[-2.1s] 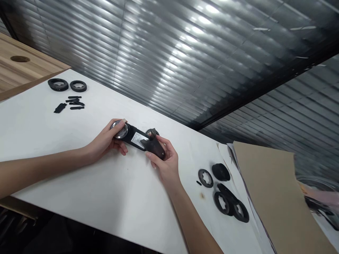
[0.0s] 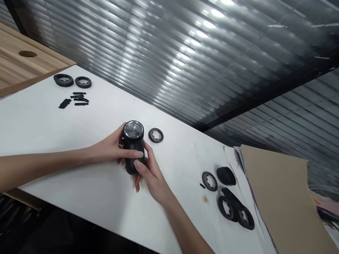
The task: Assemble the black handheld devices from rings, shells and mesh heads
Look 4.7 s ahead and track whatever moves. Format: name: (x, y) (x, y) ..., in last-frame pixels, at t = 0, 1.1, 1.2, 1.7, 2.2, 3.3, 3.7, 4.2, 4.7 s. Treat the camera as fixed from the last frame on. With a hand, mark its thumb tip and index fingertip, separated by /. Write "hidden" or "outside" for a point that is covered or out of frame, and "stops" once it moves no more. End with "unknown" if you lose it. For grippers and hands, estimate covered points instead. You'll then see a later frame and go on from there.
black handheld device with mesh head: (134, 143) (124, 147) (127, 149) (134, 165) (127, 172) (167, 161) (166, 162) (165, 162) (161, 159)
black handle shell: (135, 162) (119, 163) (122, 166) (126, 179) (117, 186) (160, 173) (157, 170) (158, 169) (154, 166)
black notched ring: (156, 135) (155, 136) (156, 142) (153, 152) (153, 165) (184, 161) (185, 162) (181, 159) (180, 157)
left hand: (143, 151)/(137, 134) (138, 139)/(136, 133) (139, 141)/(138, 135) (141, 148)/(149, 149) (133, 150)/(144, 145) (185, 164)/(175, 141) (183, 146)/(176, 158) (180, 146)/(179, 158) (179, 145)/(180, 149)
right hand: (134, 159)/(137, 138) (149, 146)/(152, 138) (149, 146)/(151, 144) (154, 153)/(157, 155) (143, 172)/(139, 159) (177, 147)/(172, 135) (178, 144)/(168, 146) (176, 144)/(165, 145) (178, 138)/(168, 145)

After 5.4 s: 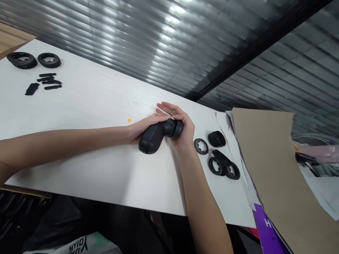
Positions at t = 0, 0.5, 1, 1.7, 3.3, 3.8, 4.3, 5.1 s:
black notched ring: (179, 129) (176, 131) (173, 133) (172, 133) (167, 121) (165, 119) hidden hidden
left hand: (169, 114)/(169, 120) (172, 117)/(170, 123) (172, 120)/(174, 124) (168, 118)/(167, 131) (163, 111)/(164, 116) (163, 110)/(164, 120) (166, 116)/(165, 112) (165, 123)/(160, 114)
right hand: (174, 114)/(165, 106) (168, 113)/(157, 117) (168, 114)/(158, 120) (172, 116)/(156, 120) (171, 112)/(169, 122) (167, 111)/(165, 120) (175, 113)/(167, 116) (167, 115)/(167, 121)

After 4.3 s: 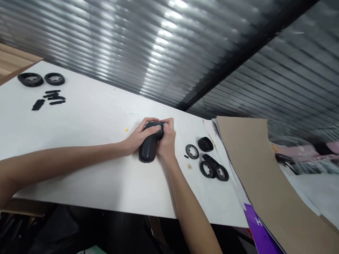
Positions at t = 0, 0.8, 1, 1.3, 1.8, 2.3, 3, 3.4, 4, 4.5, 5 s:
black handheld device with mesh head: (151, 140) (148, 141) (145, 142) (145, 144) (149, 141) (149, 143) (149, 143) (149, 144) (146, 144) (147, 146) (147, 146)
black handle shell: (148, 151) (144, 154) (139, 154) (139, 156) (144, 154) (143, 156) (143, 156) (142, 156) (139, 156) stops
left hand: (160, 126)/(158, 122) (159, 132)/(154, 124) (159, 131)/(156, 125) (159, 132)/(157, 126) (162, 131)/(159, 125) (161, 133)/(161, 127) (154, 121)/(163, 129) (154, 122)/(159, 135) (154, 122)/(159, 137) (154, 127)/(158, 135) (153, 127)/(158, 136)
right hand: (167, 123)/(161, 126) (160, 125)/(161, 130) (159, 126)/(161, 130) (159, 127)/(162, 130) (163, 126)/(164, 130) (166, 131)/(164, 132) (161, 153)/(159, 130) (163, 157)/(165, 130) (154, 156)/(163, 132) (157, 157)/(163, 136) (159, 155)/(162, 138)

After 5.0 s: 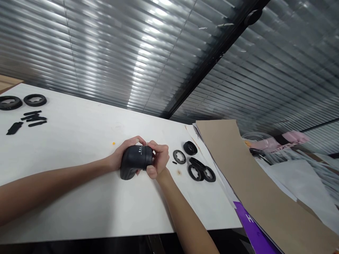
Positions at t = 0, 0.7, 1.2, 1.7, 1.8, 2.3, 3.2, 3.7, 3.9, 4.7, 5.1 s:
black handheld device with mesh head: (133, 158) (138, 173) (138, 174) (138, 173) (138, 168) (127, 142) (127, 149) (127, 153) stops
black handle shell: (127, 171) hidden hidden hidden hidden (125, 157) (121, 163) (121, 167) stops
black notched ring: (150, 157) (153, 175) (153, 176) (152, 175) (152, 170) (138, 133) (141, 142) (144, 147) stops
left hand: (138, 138)/(144, 146) (143, 150)/(148, 162) (143, 151)/(152, 167) (142, 151)/(150, 163) (142, 145)/(148, 159) (133, 131)/(139, 136) (137, 138)/(137, 149) (137, 139)/(139, 152) stops
right hand: (145, 165)/(146, 147) (154, 133)/(150, 137) (148, 132)/(146, 137) (146, 133)/(145, 139) (147, 132)/(145, 139) (146, 131)/(146, 137) (143, 142)/(132, 133) (142, 146)/(133, 136) (142, 147)/(133, 136) (142, 148)/(136, 139) (143, 148)/(137, 139)

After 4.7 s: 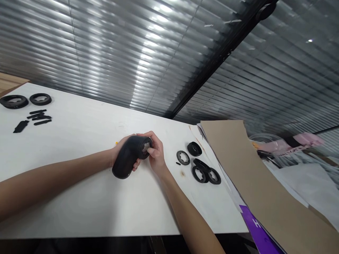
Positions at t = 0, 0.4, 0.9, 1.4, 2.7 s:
black notched ring: (146, 147) (147, 149) (144, 148) (145, 149) (138, 146)
left hand: (140, 137)/(140, 153) (141, 138)/(141, 153) (141, 137)/(139, 153) (141, 139)/(141, 153) (140, 140)/(132, 155)

